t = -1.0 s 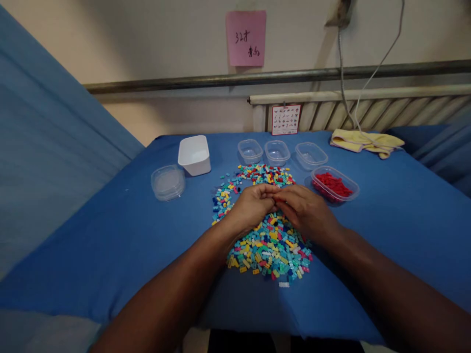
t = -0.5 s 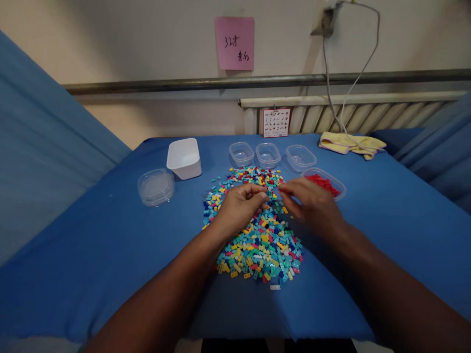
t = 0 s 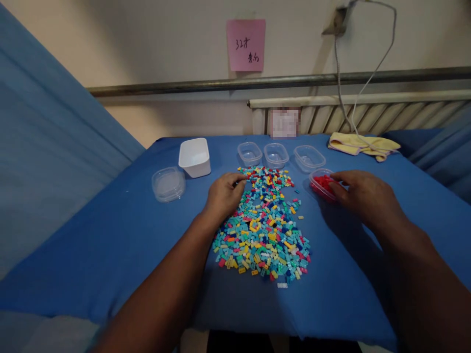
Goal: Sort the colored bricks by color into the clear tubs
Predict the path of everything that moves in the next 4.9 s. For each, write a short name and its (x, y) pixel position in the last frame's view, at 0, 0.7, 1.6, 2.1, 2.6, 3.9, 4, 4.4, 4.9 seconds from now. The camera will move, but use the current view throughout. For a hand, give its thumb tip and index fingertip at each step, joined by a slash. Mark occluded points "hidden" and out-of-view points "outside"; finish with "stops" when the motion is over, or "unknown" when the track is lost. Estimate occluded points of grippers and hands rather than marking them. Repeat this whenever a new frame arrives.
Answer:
left hand: (244, 182)/(247, 180) (253, 191)/(253, 191) (257, 193)/(261, 191) (254, 190)/(257, 189) (254, 192)/(258, 191) (269, 189)/(272, 187) (269, 191)/(271, 188) (271, 194)/(275, 188) (253, 190)/(258, 187)
right hand: (332, 184)/(329, 182) (265, 212)/(260, 199) (283, 190)/(277, 187) (273, 190)/(271, 188) (276, 191)/(273, 191) (267, 190)/(269, 184) (268, 192)/(269, 186) (287, 188)/(280, 184) (334, 178)/(329, 172)

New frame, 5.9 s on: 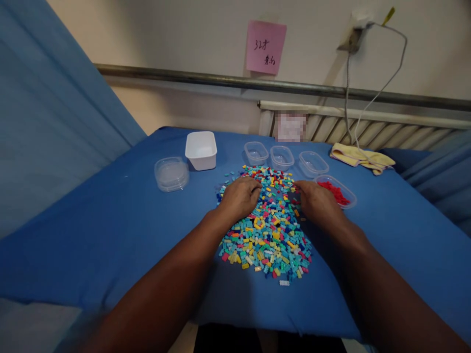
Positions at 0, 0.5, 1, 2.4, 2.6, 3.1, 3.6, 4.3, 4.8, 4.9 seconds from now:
left hand: (259, 189)/(263, 192) (260, 190)/(262, 196) (261, 190)/(263, 192) (283, 189)/(278, 198) (281, 188)/(278, 198) (281, 188)/(277, 198) (279, 192)/(280, 197) (282, 189)/(277, 199) (283, 192)/(277, 203) (282, 194)/(275, 205)
right hand: (301, 194)/(292, 188) (294, 200)/(288, 203) (295, 196)/(292, 194) (283, 194)/(279, 188) (283, 195)/(277, 189) (282, 192)/(277, 188) (280, 193)/(277, 187) (282, 190)/(279, 187) (282, 192)/(277, 189) (281, 194)/(277, 191)

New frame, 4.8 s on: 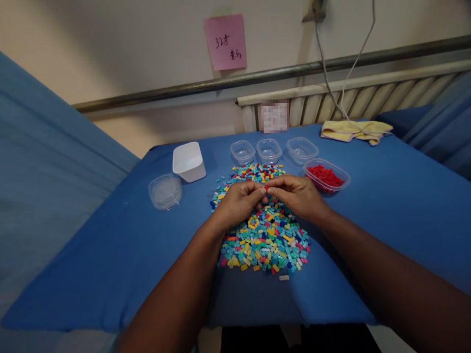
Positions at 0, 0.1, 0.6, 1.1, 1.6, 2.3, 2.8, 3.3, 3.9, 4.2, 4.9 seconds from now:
left hand: (269, 190)/(267, 201) (268, 192)/(265, 203) (271, 187)/(271, 199) (268, 187)/(265, 198) (271, 191)/(268, 204) (268, 188)/(266, 195) (268, 189)/(265, 199) (267, 187)/(264, 195) (263, 185)/(266, 189) (265, 186)/(269, 190) (266, 188)/(270, 194)
right hand: (268, 190)/(265, 187) (268, 192)/(264, 190) (270, 188)/(266, 185) (268, 195)/(266, 190) (271, 195)/(269, 198) (269, 195)/(262, 191) (269, 195)/(265, 195) (269, 195)/(262, 190) (269, 193)/(256, 183) (270, 188)/(268, 187) (271, 189)/(266, 192)

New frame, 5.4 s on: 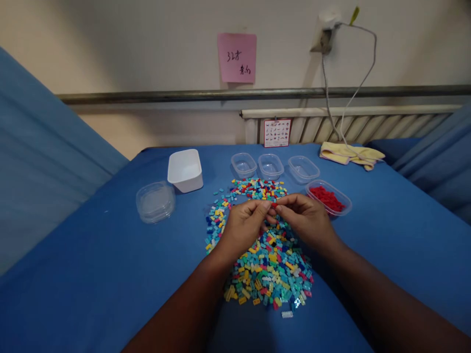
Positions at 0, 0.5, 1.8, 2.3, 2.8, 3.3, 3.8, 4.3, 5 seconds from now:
left hand: (271, 202)/(275, 214) (236, 187)/(240, 192) (219, 187)/(224, 197) (220, 188)/(224, 198) (221, 189)/(223, 201) (222, 189)/(226, 196) stops
right hand: (274, 207)/(274, 207) (331, 186)/(328, 182) (221, 230)/(228, 200) (264, 225)/(265, 204) (265, 218)/(266, 202) (288, 206)/(284, 201) (288, 197)/(288, 197) (303, 186)/(301, 185) (280, 200)/(274, 198)

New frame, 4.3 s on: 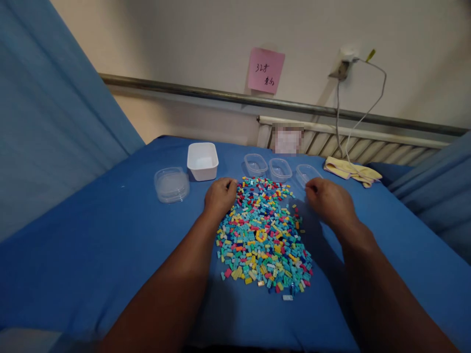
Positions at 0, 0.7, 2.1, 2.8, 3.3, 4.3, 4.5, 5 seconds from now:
right hand: (309, 189)/(307, 189) (287, 199)/(281, 197) (308, 185)/(303, 183) (267, 196)/(262, 195) (267, 199)/(263, 200) (272, 203)/(266, 203) (272, 204)/(265, 204) (273, 201)/(270, 202)

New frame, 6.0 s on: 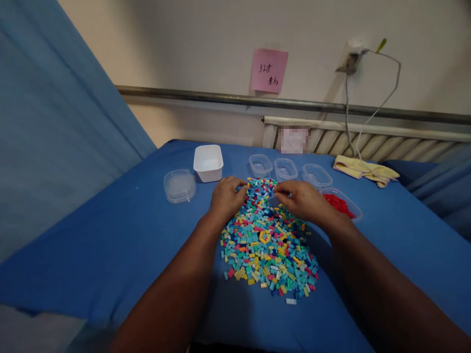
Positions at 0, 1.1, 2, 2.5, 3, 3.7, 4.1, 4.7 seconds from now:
left hand: (246, 187)/(248, 187) (281, 203)/(279, 200) (255, 206)/(262, 200) (257, 209)/(261, 205) (260, 207)/(260, 209) (285, 209)/(286, 211) (285, 211)/(287, 207) (290, 208)/(286, 209)
right hand: (278, 195)/(274, 197) (288, 212)/(283, 210) (290, 212)/(288, 212) (288, 214)/(286, 213) (288, 215)/(286, 213) (286, 213)/(286, 212) (287, 214)/(282, 210) (286, 209)/(285, 207)

